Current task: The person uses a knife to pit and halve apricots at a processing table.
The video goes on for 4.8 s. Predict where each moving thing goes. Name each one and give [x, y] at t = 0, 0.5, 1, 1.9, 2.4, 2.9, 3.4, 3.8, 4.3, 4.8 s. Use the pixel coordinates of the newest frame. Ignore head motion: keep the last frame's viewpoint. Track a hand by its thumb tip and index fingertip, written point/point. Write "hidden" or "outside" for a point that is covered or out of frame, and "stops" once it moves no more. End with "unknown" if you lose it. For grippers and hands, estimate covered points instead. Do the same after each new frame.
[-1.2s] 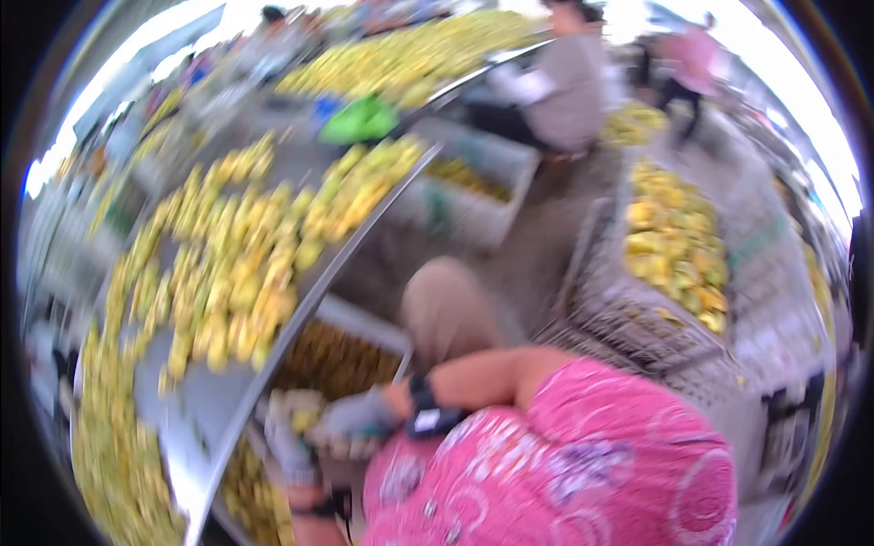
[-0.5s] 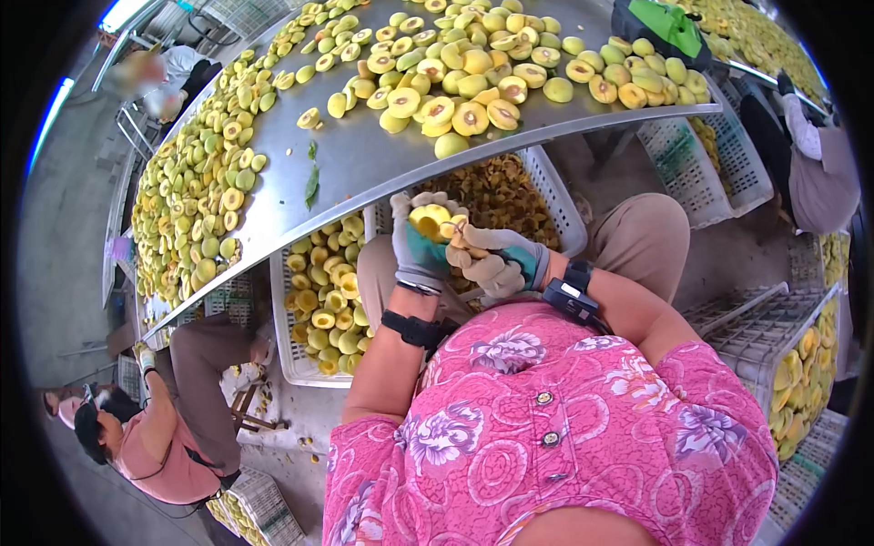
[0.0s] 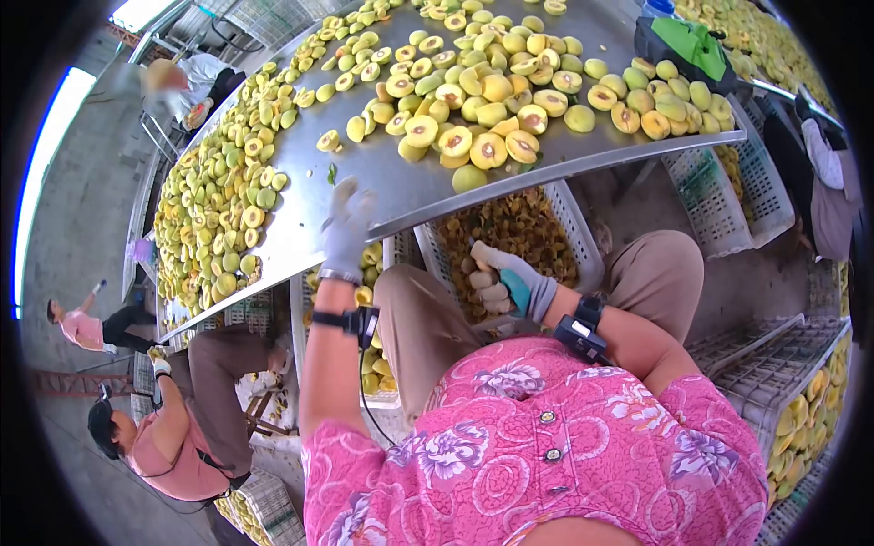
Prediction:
small pitting knife: [477, 250] [472, 244] [471, 212] [483, 241] [483, 253] [478, 264] [495, 245] [483, 235] [490, 230] [467, 238]
yellow apricot half: [421, 131] [421, 131] [439, 196] [476, 223] [483, 236] [479, 247] hidden hidden hidden hidden
yellow apricot half: [411, 149] [411, 149] [411, 149] [411, 149] [411, 149] [411, 149] [411, 149] [423, 140] [373, 161] [420, 222]
left hand: [355, 203]/[344, 191] [430, 154]/[402, 132] [417, 183]/[435, 170] [438, 190]/[475, 201] [449, 193]/[489, 215] [445, 202]/[480, 229] [334, 226]/[338, 219] [420, 136]/[392, 141] [392, 148]/[392, 144] [382, 199]/[400, 186]
right hand: [483, 235]/[473, 262] [477, 237]/[471, 265] [479, 228]/[477, 239] [482, 249]/[475, 253] [482, 256]/[477, 266] [488, 261]/[486, 290] [495, 233]/[486, 256] [488, 230]/[475, 253] [490, 246]/[492, 246] [476, 257]/[480, 262]

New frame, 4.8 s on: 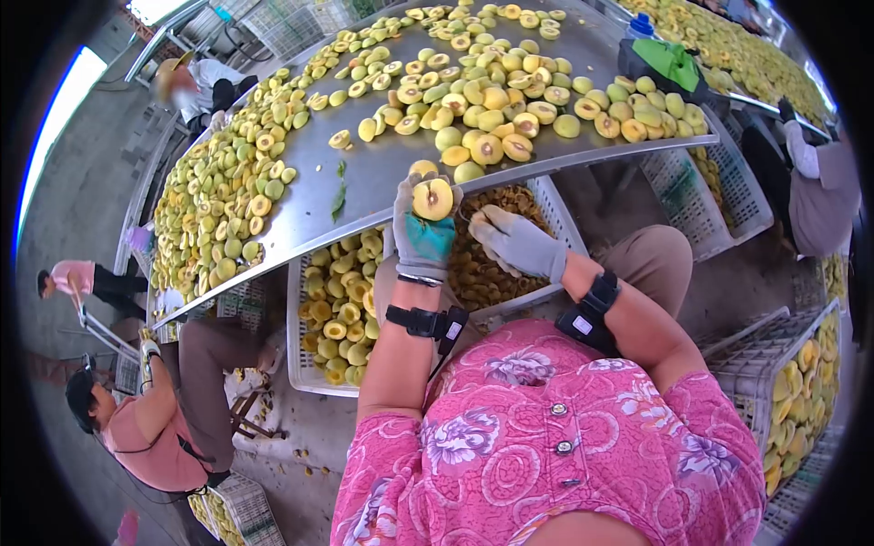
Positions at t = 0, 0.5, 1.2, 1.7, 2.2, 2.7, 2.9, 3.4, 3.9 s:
small pitting knife: [472, 216] [466, 213] [465, 224] [465, 229] [469, 235] [461, 222] [457, 232] [454, 244] [460, 247]
yellow apricot half: [433, 199] [457, 206] [459, 209] [458, 212] [464, 214] [451, 205] [445, 214] [450, 226] [460, 230]
left hand: [399, 181]/[416, 171] [431, 189]/[448, 179] [420, 175]/[456, 186] [424, 177]/[460, 190] [433, 185]/[464, 195] [421, 188]/[452, 199] [419, 192]/[443, 191] [418, 187]/[452, 202] [448, 191]/[471, 215]
right hand: [480, 232]/[483, 239] [466, 219]/[471, 212] [461, 230]/[455, 233] [463, 233]/[459, 241] [463, 238]/[462, 255] [458, 243]/[457, 252] [452, 235]/[451, 246] [453, 241]/[455, 262] [464, 240]/[467, 268]

